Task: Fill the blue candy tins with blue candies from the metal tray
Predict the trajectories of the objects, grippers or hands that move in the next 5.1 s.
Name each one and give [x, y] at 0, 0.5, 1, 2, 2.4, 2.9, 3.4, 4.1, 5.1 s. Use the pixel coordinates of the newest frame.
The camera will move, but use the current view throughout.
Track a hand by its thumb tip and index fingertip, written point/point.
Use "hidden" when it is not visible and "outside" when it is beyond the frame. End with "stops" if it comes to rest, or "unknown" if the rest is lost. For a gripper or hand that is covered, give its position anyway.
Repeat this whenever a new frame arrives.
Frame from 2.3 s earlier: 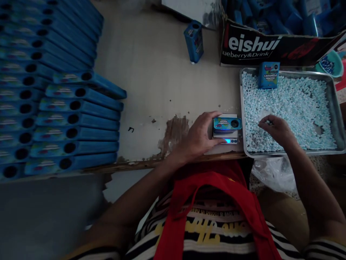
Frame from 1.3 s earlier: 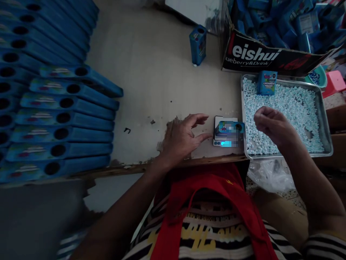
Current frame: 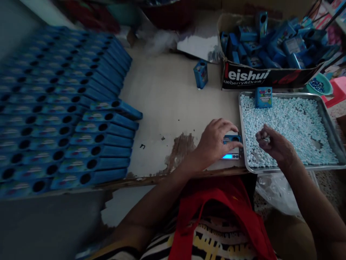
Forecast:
blue candy tin: [230, 142] [142, 65] [107, 90] [115, 98] stops
blue candy tin: [201, 74] [200, 72] [209, 85] [227, 138] stops
left hand: [239, 144]/[240, 133] [155, 66]/[143, 53] [118, 87]/[121, 91] [214, 85]/[210, 89] [273, 106]/[260, 109] [218, 108]/[219, 98] [197, 129]/[196, 122] [194, 130]/[195, 121] [198, 125]/[199, 124]
right hand: [262, 124]/[262, 135] [207, 72]/[203, 63] [215, 82]/[217, 86] [277, 134]/[281, 134] [261, 140]/[262, 138] [246, 131]/[250, 131] [239, 133]/[233, 137] [237, 132]/[230, 134] [239, 166]/[235, 168]

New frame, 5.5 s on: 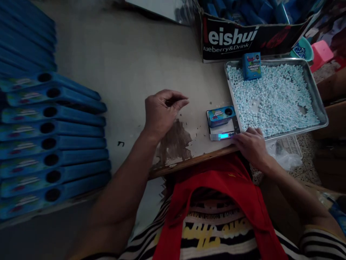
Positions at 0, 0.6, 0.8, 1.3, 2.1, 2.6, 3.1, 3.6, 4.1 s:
left hand: [187, 102]/[186, 99] [227, 115]/[232, 105] [215, 103]/[217, 95] [193, 104]/[192, 100] [193, 106]/[192, 101] [197, 110]/[197, 105] stops
right hand: [235, 139]/[233, 140] [230, 110]/[227, 106] [252, 107]/[249, 106] [240, 111]/[234, 103] [249, 114]/[254, 113] [230, 113]/[227, 110] [253, 93]/[257, 92] [242, 114]/[242, 111] [226, 114]/[227, 113]

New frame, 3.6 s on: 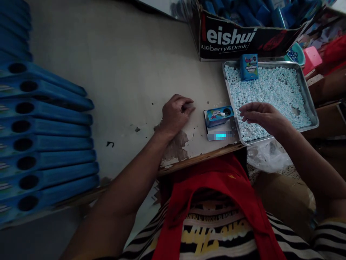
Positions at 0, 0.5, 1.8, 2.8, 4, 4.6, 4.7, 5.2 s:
right hand: [241, 114]/[240, 111] [224, 114]/[225, 113] [247, 121]/[246, 108] [237, 111]/[241, 108] [241, 104]/[243, 105] [229, 108]/[224, 113] [229, 109]/[222, 113] [246, 123]/[245, 115]

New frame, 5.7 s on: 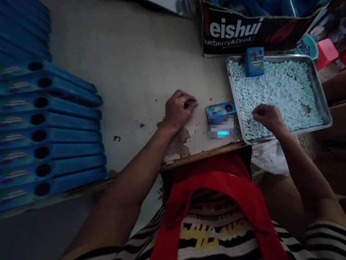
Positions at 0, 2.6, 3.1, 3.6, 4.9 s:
blue candy tin: [255, 61] [255, 61] [255, 61] [255, 61] [237, 89]
right hand: [254, 116]/[251, 114] [255, 117]/[252, 118] [249, 118]/[248, 118] [252, 102]/[253, 99] [249, 102]/[253, 89]

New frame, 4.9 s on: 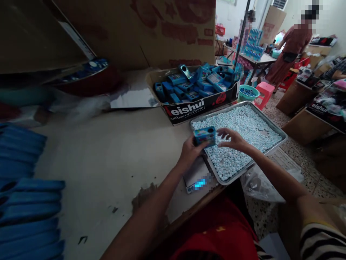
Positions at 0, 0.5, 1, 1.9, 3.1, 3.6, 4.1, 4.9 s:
blue candy tin: [205, 136] [209, 120] [230, 120] [219, 126] [218, 118] [214, 126] [216, 129] [213, 134]
left hand: [210, 140]/[204, 135] [214, 122]/[209, 122] [233, 114]/[230, 118] [218, 132]/[217, 123] [220, 126]/[217, 114] [216, 131]/[213, 122] [217, 134]/[216, 124] [215, 137]/[210, 128]
right hand: [217, 144]/[217, 133] [234, 114]/[235, 111] [227, 120]/[228, 118] [239, 101]/[236, 105] unknown

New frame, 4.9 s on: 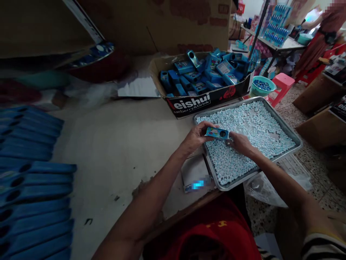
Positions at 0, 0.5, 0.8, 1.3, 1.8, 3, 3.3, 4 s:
blue candy tin: [217, 134] [223, 135] [222, 132] [217, 133] [186, 157] [221, 141] [191, 148] [192, 163]
left hand: [217, 139]/[213, 128] [225, 137]/[222, 126] [224, 136]/[221, 125] [216, 140]/[211, 128] [186, 165]/[177, 153] [220, 144]/[212, 133] [192, 157]/[182, 146] [150, 176]/[142, 170]
right hand: [225, 138]/[230, 138] [246, 102]/[241, 117] [251, 103]/[246, 115] [240, 118]/[242, 121] [223, 140]/[226, 130] [250, 116]/[251, 124] [238, 130]/[242, 130] [232, 153]/[231, 149]

